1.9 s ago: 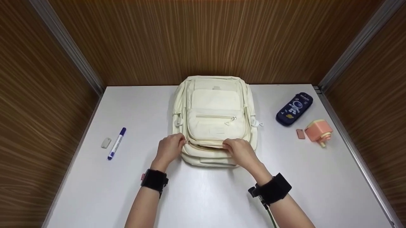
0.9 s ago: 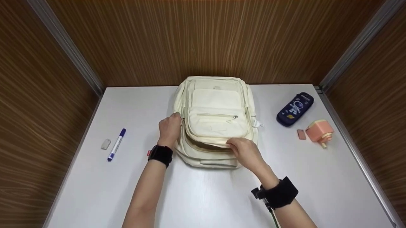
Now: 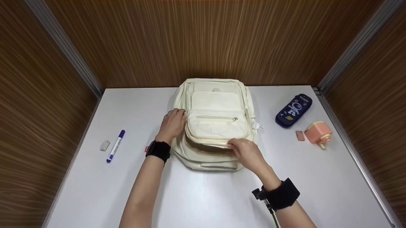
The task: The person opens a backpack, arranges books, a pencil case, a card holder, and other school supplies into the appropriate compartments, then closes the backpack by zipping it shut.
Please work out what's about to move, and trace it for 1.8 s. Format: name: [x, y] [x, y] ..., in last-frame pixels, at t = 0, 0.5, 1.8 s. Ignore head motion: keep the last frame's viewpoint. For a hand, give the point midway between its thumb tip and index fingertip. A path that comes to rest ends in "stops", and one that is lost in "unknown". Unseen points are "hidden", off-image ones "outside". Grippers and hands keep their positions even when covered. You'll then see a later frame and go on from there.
left hand: [190, 112] [207, 130] [198, 108]
right hand: [231, 145] [234, 134] [256, 112]

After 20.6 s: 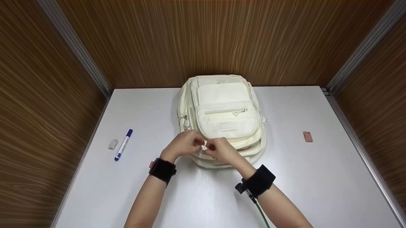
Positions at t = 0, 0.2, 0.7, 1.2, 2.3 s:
right hand: [208, 150] [209, 150] [213, 149] [216, 155] [246, 152]

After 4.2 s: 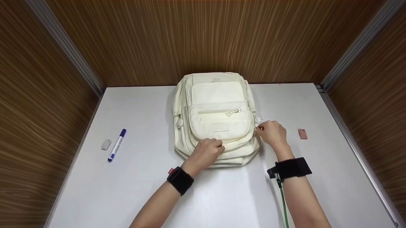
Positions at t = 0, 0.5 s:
right hand: [262, 129] [260, 120]

